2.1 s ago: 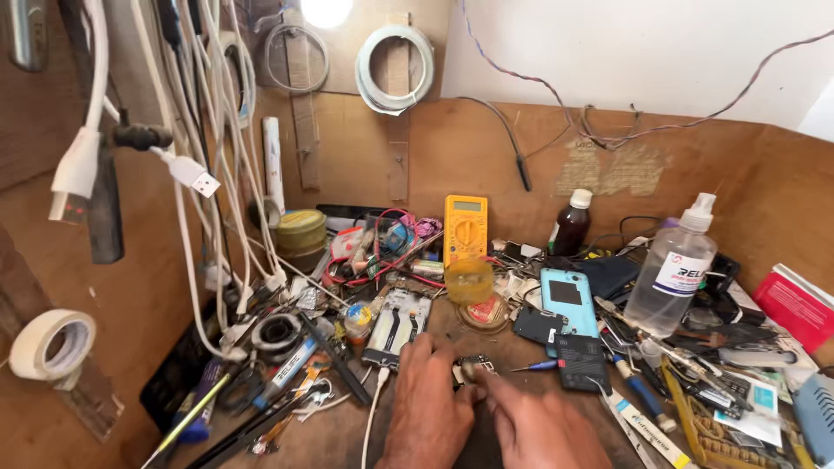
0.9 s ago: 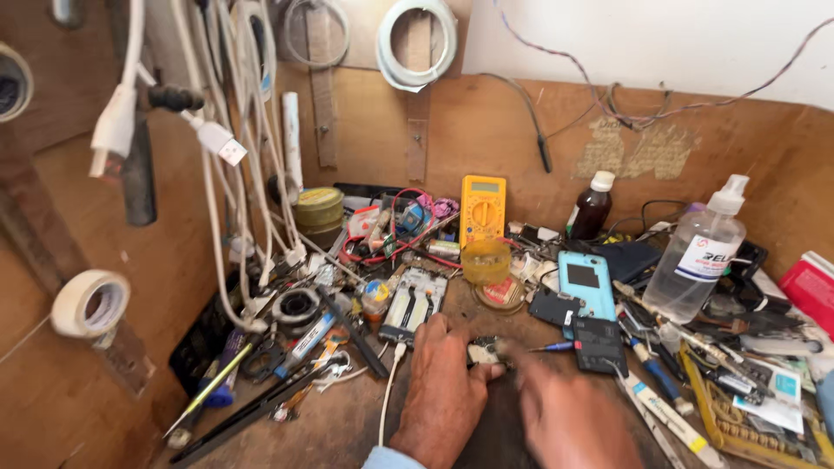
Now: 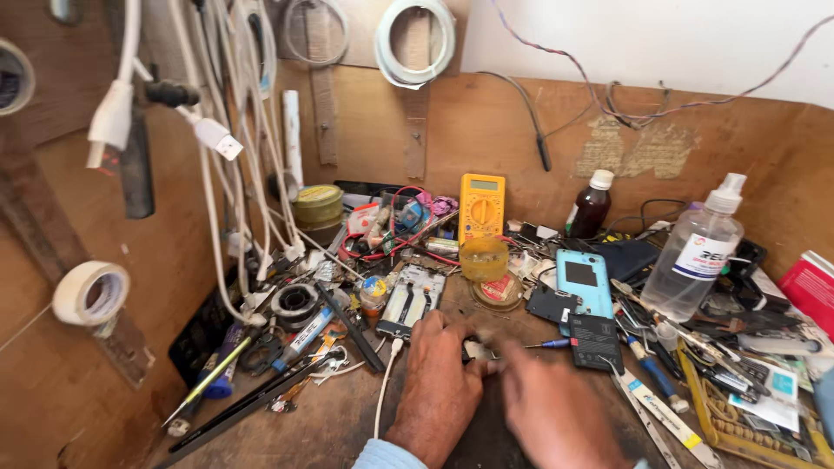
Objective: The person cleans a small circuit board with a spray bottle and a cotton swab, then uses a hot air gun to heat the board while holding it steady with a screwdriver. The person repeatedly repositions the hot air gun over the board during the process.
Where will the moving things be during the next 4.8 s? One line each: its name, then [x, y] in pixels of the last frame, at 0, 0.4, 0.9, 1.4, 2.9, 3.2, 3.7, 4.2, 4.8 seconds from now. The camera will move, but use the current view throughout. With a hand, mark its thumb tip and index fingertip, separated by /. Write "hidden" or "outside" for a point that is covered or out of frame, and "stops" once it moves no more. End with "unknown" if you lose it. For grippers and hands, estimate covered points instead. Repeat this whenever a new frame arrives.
white and green toothbrush: hidden hidden [504, 342] [500, 355] [482, 349] [498, 336] [494, 337] [484, 340] [502, 340]
right hand: [513, 370]/[497, 331] [513, 362]/[497, 326] [516, 367]/[503, 329] [522, 384]/[513, 350] [505, 370]/[493, 335] [506, 361]/[496, 331] [505, 367]/[500, 344] [501, 365]/[495, 334] [511, 368]/[503, 335]

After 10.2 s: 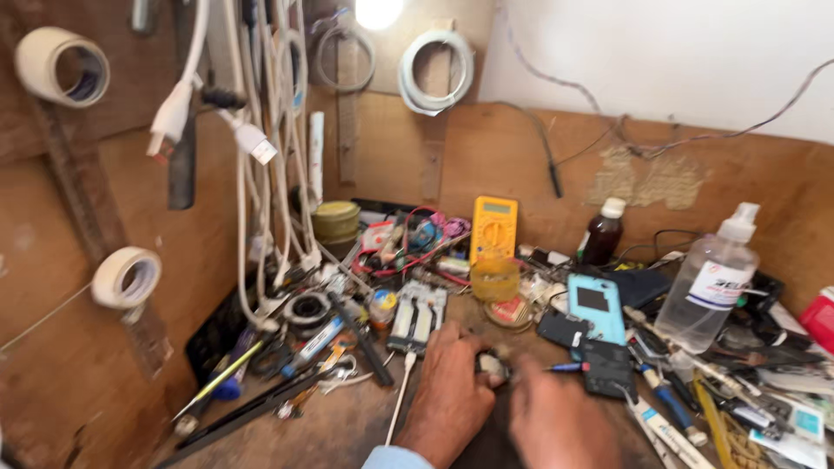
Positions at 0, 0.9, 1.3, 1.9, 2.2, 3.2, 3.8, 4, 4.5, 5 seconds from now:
white and green toothbrush: hidden [513, 382] [526, 373] [524, 377] [520, 376] [507, 374] [523, 364] [520, 363] hidden hidden
right hand: [519, 377]/[519, 365] [533, 407]/[525, 376] [536, 411]/[528, 376] [534, 403]/[531, 378] [535, 408]/[528, 376] [528, 396]/[524, 365] [527, 394]/[522, 369] [531, 392]/[524, 372] [519, 382]/[516, 372] [517, 394]/[517, 389]

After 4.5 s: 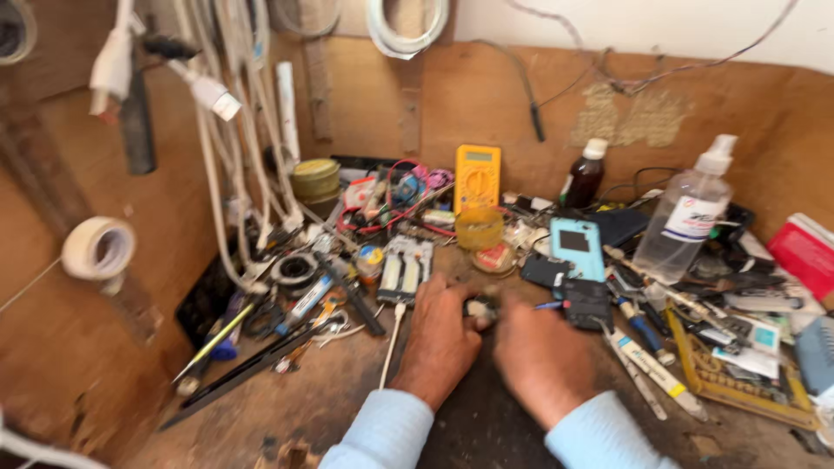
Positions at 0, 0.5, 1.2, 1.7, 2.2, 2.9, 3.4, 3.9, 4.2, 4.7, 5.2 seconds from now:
small circuit board: [481, 311] [481, 314] [484, 315] [483, 313] [487, 315] [499, 295] [494, 292] [497, 290] [497, 290] [493, 291] [498, 297]
white and green toothbrush: hidden hidden hidden [497, 320] [556, 340] [552, 352] [552, 353] [553, 353] [554, 354] [578, 342] hidden
left hand: [475, 321]/[483, 289] [475, 320]/[480, 289] [477, 322]/[478, 294] [480, 328]/[475, 298] [480, 328]/[479, 295] [478, 313]/[487, 273] [482, 311]/[482, 271] [486, 309]/[481, 272] [486, 308]/[482, 273] [485, 312]/[480, 275] [494, 314]/[492, 273]
right hand: [505, 320]/[503, 311] [504, 331]/[504, 326] [514, 345]/[511, 319] [516, 335]/[512, 311] [561, 354]/[558, 324] [549, 363]/[558, 338] [548, 367]/[564, 349] [550, 368]/[564, 350] [551, 369]/[565, 350] [571, 350]/[588, 328] [503, 289]/[504, 280]

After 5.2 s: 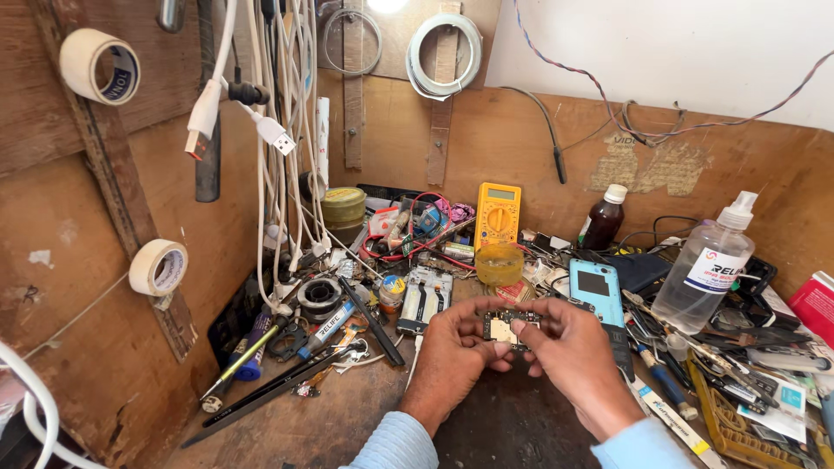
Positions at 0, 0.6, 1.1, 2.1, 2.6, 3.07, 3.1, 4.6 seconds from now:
left hand: [507, 347]/[506, 305] [502, 339]/[498, 312] [506, 342]/[500, 312] [509, 314]/[508, 348] [513, 321]/[515, 351] [501, 303]/[512, 336] [504, 305]/[513, 336] [502, 303]/[506, 327]
right hand: [517, 322]/[518, 313] [526, 318]/[517, 321] [520, 322]/[518, 332] [545, 323]/[539, 347] [529, 313]/[527, 323] [530, 320]/[528, 333] [530, 321]/[528, 335] [523, 338]/[542, 345]

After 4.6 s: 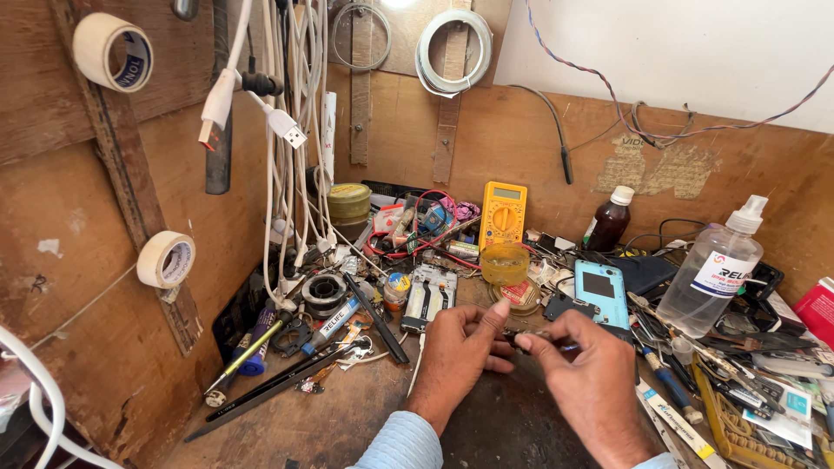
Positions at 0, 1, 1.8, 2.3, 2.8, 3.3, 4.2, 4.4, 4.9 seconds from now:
small circuit board: [521, 339] [507, 328] [510, 328] [524, 320] [521, 329] [518, 334] [504, 343] stops
white and green toothbrush: [592, 413] [592, 413] [592, 413] [592, 413] [592, 413] hidden hidden [578, 379] [581, 384]
left hand: [503, 302]/[506, 327] [495, 323]/[485, 299] [491, 318]/[489, 296] [499, 309]/[500, 311] [489, 303]/[499, 316] [497, 328]/[496, 307] [498, 351]/[494, 320] stops
right hand: [523, 338]/[543, 346] [510, 329]/[512, 336] [537, 328]/[525, 330] [560, 319]/[544, 328] [554, 332]/[545, 338] [547, 346]/[541, 322] [557, 356]/[556, 331] [582, 388]/[594, 359] [584, 397]/[587, 369]

